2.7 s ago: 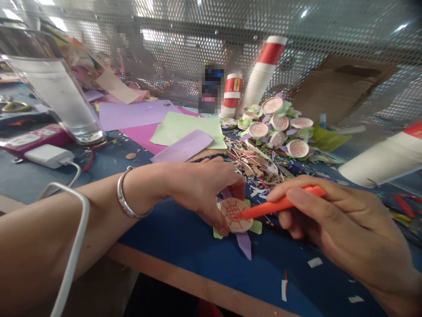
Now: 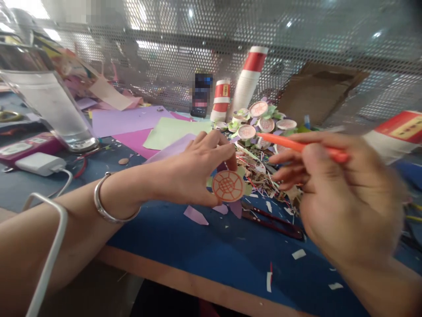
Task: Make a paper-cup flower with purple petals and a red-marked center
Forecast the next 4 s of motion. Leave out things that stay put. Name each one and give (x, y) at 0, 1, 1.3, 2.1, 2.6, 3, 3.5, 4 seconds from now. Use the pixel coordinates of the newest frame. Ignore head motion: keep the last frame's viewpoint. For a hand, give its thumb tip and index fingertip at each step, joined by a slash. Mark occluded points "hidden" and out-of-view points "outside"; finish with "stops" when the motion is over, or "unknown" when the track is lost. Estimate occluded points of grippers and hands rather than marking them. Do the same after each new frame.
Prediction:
paper-cup flower with red-marked center: (228, 186) (241, 167) (230, 153) (219, 134) (230, 153) (235, 165) (247, 186) (246, 194)
orange-red marker: (302, 147) (271, 152) (275, 150) (229, 191) (219, 179) stops
left hand: (218, 196)/(230, 174) (240, 162)/(237, 147) (231, 145)/(224, 138) (216, 132)/(211, 129) (224, 149)/(226, 143) (231, 159)/(233, 146) (245, 190)/(250, 153) (233, 154)/(232, 152)
right hand: (305, 149)/(296, 139) (258, 163)/(261, 150) (263, 162)/(261, 147) (232, 202)/(222, 189) (261, 164)/(257, 168) (265, 156)/(264, 170) (247, 171)/(241, 155) (243, 179)/(234, 153)

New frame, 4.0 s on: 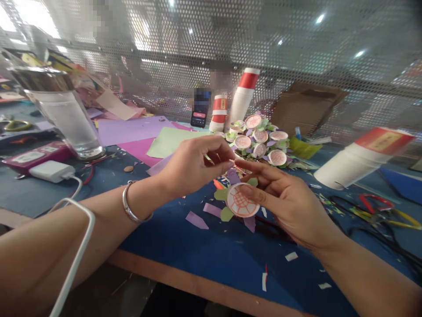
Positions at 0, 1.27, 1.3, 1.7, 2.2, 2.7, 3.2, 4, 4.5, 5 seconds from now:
paper-cup flower with red-marked center: (243, 200) (237, 213) (237, 213) (235, 216) (238, 212) (241, 200) (238, 185) (231, 159) (235, 165) (234, 166)
left hand: (231, 164)/(230, 162) (222, 171)/(221, 176) (222, 171)/(220, 176) (220, 175)/(220, 175) (216, 158)/(207, 175) (236, 165)/(226, 174) (236, 192)/(230, 180) (230, 160)/(228, 160) (237, 165)/(231, 168) (241, 153)/(236, 165)
right hand: (239, 186)/(232, 163) (231, 200)/(222, 170) (231, 200)/(222, 170) (227, 205)/(220, 171) (229, 199)/(224, 171) (237, 188)/(232, 163) (245, 176)/(241, 162) (262, 161)/(254, 164) (243, 177)/(241, 177) (244, 178)/(244, 178)

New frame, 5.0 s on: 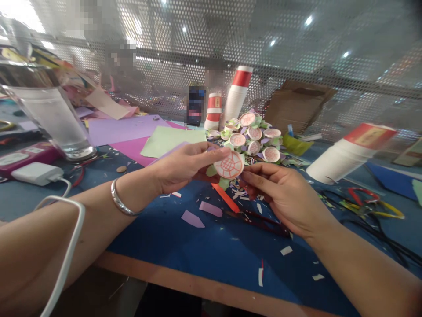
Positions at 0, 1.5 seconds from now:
paper-cup flower with red-marked center: (229, 164) (274, 126)
left hand: (235, 150)/(231, 162) (217, 154)/(213, 161)
right hand: (239, 175)/(238, 175) (282, 129)/(274, 132)

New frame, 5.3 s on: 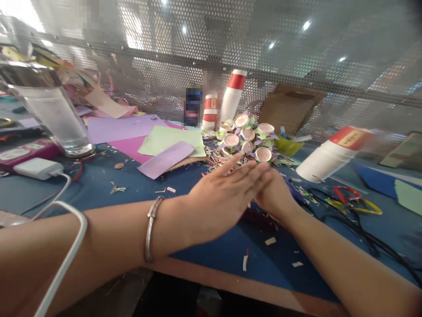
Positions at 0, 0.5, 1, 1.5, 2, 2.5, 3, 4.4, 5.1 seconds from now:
purple paper strip: (166, 159) (175, 156) (171, 160) (168, 139) (185, 162) (204, 164) (205, 167) (212, 149) (224, 233)
left hand: (248, 204)/(263, 178) (193, 162)/(186, 133) (180, 166)/(188, 134) (171, 130)/(177, 108) (192, 143)/(200, 125) (176, 124)/(185, 124) (203, 159)/(212, 139) (195, 144)/(194, 118) (196, 259)/(220, 247)

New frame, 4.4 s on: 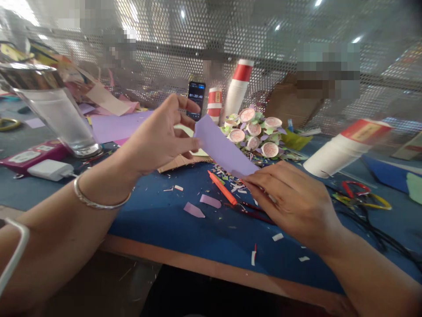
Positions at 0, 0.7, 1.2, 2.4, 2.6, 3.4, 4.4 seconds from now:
purple paper strip: (224, 150) (234, 230) (234, 231) (233, 224) (232, 225) (234, 226) (235, 226)
left hand: (204, 143)/(202, 116) (209, 255)/(231, 245) (221, 255)/(229, 244) (203, 226)/(210, 201) (204, 221)/(206, 214) (194, 219)/(198, 219) (200, 249)/(237, 236)
right hand: (252, 185)/(245, 180) (289, 273)/(261, 262) (282, 265)/(259, 261) (261, 233)/(263, 249) (260, 233)/(262, 248) (259, 238)/(263, 250) (259, 238)/(264, 236)

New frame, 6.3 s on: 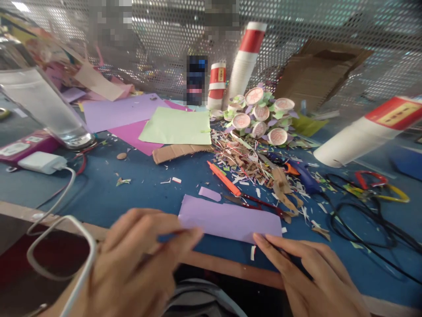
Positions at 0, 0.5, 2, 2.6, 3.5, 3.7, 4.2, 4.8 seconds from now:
purple paper strip: (229, 221) (230, 218) (230, 222) (237, 217) (220, 147) (221, 147) (215, 139) (220, 137)
dark red snips: (259, 203) (259, 203) (259, 203) (264, 199) (282, 176) (269, 170) (267, 179) (258, 154)
left hand: (173, 254)/(214, 234) (219, 263)/(237, 237) (191, 232)/(194, 222) (224, 235)/(223, 200) (234, 139)/(230, 139) (235, 139)/(232, 140) (230, 139)/(226, 138) (231, 143)/(229, 136)
right hand: (285, 264)/(256, 237) (278, 263)/(243, 238) (293, 257)/(280, 246) (270, 201)/(263, 200) (286, 176)/(279, 179) (263, 173)/(256, 178) (264, 182)/(266, 194) (247, 158)/(244, 169)

